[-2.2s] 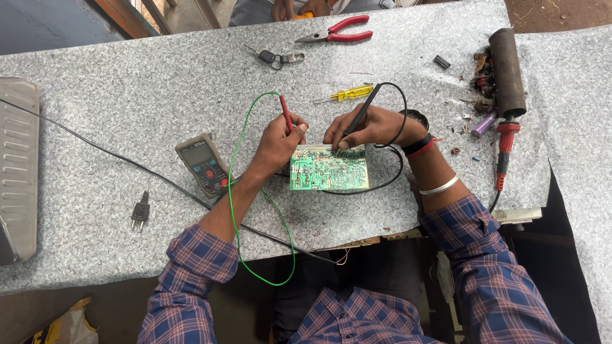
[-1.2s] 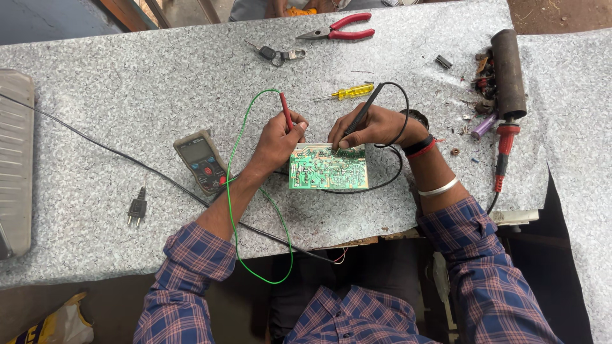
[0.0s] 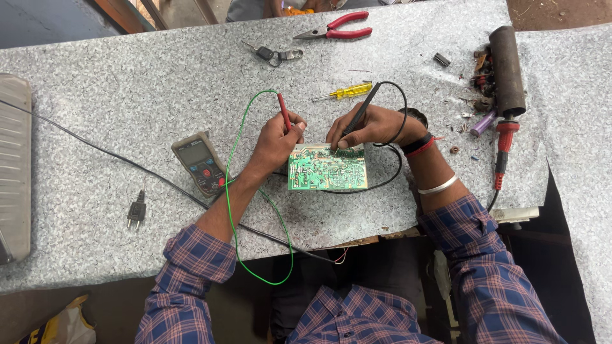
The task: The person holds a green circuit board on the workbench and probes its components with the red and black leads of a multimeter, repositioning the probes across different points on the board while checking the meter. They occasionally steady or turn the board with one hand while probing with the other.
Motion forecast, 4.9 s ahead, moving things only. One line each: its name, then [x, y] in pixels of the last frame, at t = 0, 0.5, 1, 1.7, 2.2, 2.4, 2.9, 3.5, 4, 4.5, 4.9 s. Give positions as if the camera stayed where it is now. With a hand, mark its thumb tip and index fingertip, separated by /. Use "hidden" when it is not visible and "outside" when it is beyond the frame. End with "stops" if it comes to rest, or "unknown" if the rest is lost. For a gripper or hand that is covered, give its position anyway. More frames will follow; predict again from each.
green circuit board: [327, 167] [327, 167] [328, 167] [317, 175] [311, 177] [304, 177] [303, 177] [324, 173] [326, 172] [326, 177] [326, 179]
red multimeter probe with green lead: [285, 114] [285, 113] [287, 113] [276, 119] [271, 119] [267, 120] [265, 120] [283, 119] [287, 116] stops
black multimeter probe: [359, 116] [358, 115] [358, 116] [351, 117] [347, 117] [343, 118] [339, 119] [355, 123] stops
left hand: [304, 123]/[303, 124] [304, 123]/[303, 123] [306, 123]/[304, 123] [294, 128]/[294, 128] [289, 130]/[288, 130] [285, 130]/[285, 129] [285, 131]/[285, 130] [302, 125]/[300, 125] [305, 126]/[303, 126] stops
right hand: [344, 151]/[335, 149] [343, 150]/[334, 148] [344, 151]/[335, 148] [336, 154]/[326, 152] [330, 154]/[322, 153] [326, 154]/[318, 153] [323, 156]/[315, 155] [343, 158]/[332, 157] [350, 163]/[338, 162] [346, 160]/[335, 159] [346, 160]/[335, 159]

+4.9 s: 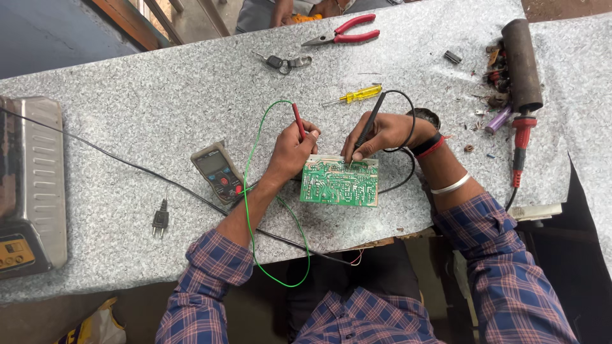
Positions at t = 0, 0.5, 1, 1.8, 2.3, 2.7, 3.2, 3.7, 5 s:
green circuit board: [339, 181] [334, 180] [333, 180] [327, 183] [327, 180] [321, 184] [320, 184] [319, 184] [333, 181]
red multimeter probe with green lead: [300, 124] [295, 122] [295, 121] [289, 125] [287, 122] [280, 124] [280, 125] [280, 123] [293, 120]
black multimeter probe: [368, 126] [364, 126] [362, 124] [355, 128] [351, 123] [346, 125] [345, 125] [346, 124] [355, 123]
left hand: [317, 131]/[317, 131] [313, 129]/[314, 128] [312, 129]/[314, 129] [305, 132]/[306, 128] [303, 128]/[303, 125] [297, 132]/[297, 130] [297, 132]/[297, 130] [298, 131]/[298, 129] [309, 126]/[309, 127]
right hand: [358, 162]/[347, 160] [352, 161]/[341, 159] [350, 161]/[340, 158] [345, 162]/[335, 160] [342, 158]/[335, 160] [338, 162]/[330, 162] [336, 162]/[328, 165] [336, 163]/[328, 164] [348, 159]/[339, 160]

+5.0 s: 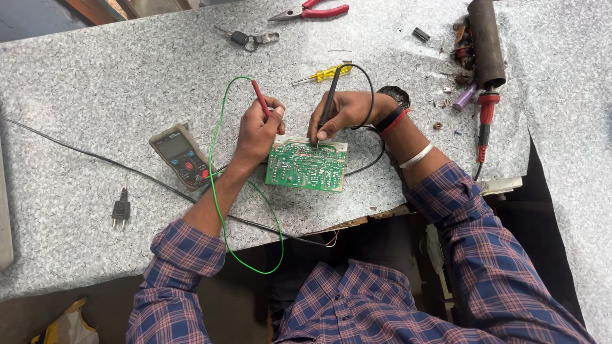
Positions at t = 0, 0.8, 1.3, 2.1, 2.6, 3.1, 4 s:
green circuit board: [307, 164] [319, 157] [317, 148] [321, 150] [324, 153] stops
red multimeter probe with green lead: [263, 102] [258, 104] [246, 104] [261, 102] [267, 105] stops
black multimeter probe: [327, 104] [339, 93] stops
left hand: [281, 108]/[280, 110] [258, 93]/[273, 103] [238, 94]/[260, 100] [285, 109]/[287, 110] [288, 118]/[288, 118] [291, 118]/[293, 120] [286, 113]/[292, 123]
right hand: [321, 141]/[312, 142] [331, 130]/[323, 132] [332, 124]/[324, 123] [330, 124]/[322, 123] [331, 128]/[323, 128] stops

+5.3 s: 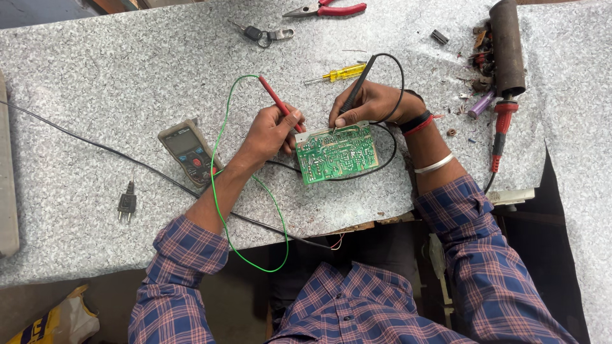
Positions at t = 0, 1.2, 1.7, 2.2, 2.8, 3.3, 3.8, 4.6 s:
red multimeter probe with green lead: [281, 105] [290, 107] [290, 111] stops
black multimeter probe: [356, 90] [360, 93] [363, 101] [362, 103] [361, 101] stops
left hand: [297, 112]/[301, 121] [303, 111]/[311, 119] [301, 112]/[307, 119] [300, 113]/[305, 117] [303, 120]/[310, 122] [309, 122]/[316, 123] stops
right hand: [339, 127]/[332, 126] [347, 123]/[340, 121] [355, 129]/[345, 126] [353, 130]/[345, 128] [351, 124]/[342, 120] [352, 124]/[342, 121] [349, 117]/[345, 117] [347, 121]/[339, 119]

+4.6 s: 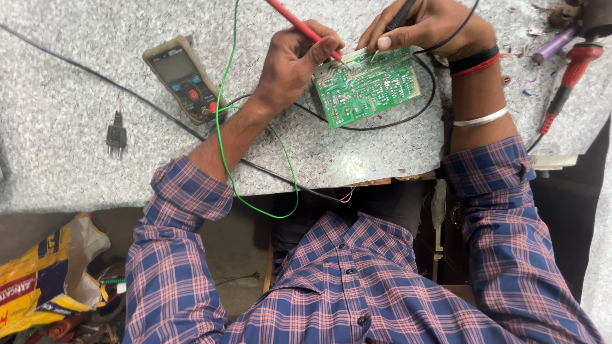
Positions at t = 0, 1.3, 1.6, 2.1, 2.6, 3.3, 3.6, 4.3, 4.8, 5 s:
green circuit board: [366, 86] [330, 71] [343, 78] [340, 66] [344, 69] [357, 84] stops
red multimeter probe with green lead: [305, 30] [259, 34] [270, 36] [266, 30] [271, 27] [290, 29] stops
black multimeter probe: [400, 16] [389, 2] outside outside outside [401, 2] [402, 7] [410, 16] [414, 22] outside
left hand: [331, 45]/[337, 47] [289, 30]/[296, 39] [297, 36]/[307, 44] [294, 26]/[312, 35] [303, 27]/[317, 38] [323, 39]/[332, 48] stops
right hand: [379, 49]/[369, 46] [353, 39]/[343, 26] [354, 42]/[348, 30] [351, 36]/[347, 23] [353, 36]/[350, 27] [378, 18]/[372, 24] [377, 26]/[373, 31] unknown

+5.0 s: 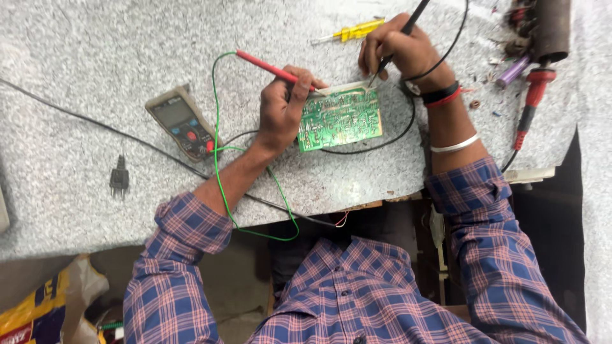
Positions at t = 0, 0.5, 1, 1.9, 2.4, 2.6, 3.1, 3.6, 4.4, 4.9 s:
red multimeter probe with green lead: [277, 72] [277, 70] [295, 70] [295, 66] [285, 59] [284, 59] [281, 64] stops
black multimeter probe: [401, 36] [410, 20] [411, 14] [384, 45] [374, 66] [373, 66] [373, 53] [378, 47] [373, 47] [370, 54]
left hand: [308, 78]/[314, 85] [308, 74]/[316, 84] [317, 76]/[323, 82] [314, 75]/[321, 82] [307, 70]/[313, 81] [306, 71]/[312, 86] [306, 75]/[311, 85] [321, 86]/[319, 86] stops
right hand: [384, 47]/[376, 69] [384, 34]/[372, 57] [382, 19]/[368, 39] [354, 57]/[345, 66] [353, 109]/[342, 89] [347, 110]/[346, 94] [340, 86]/[343, 78] [342, 79]/[346, 72] [338, 79]/[341, 70] [340, 90]/[342, 79]

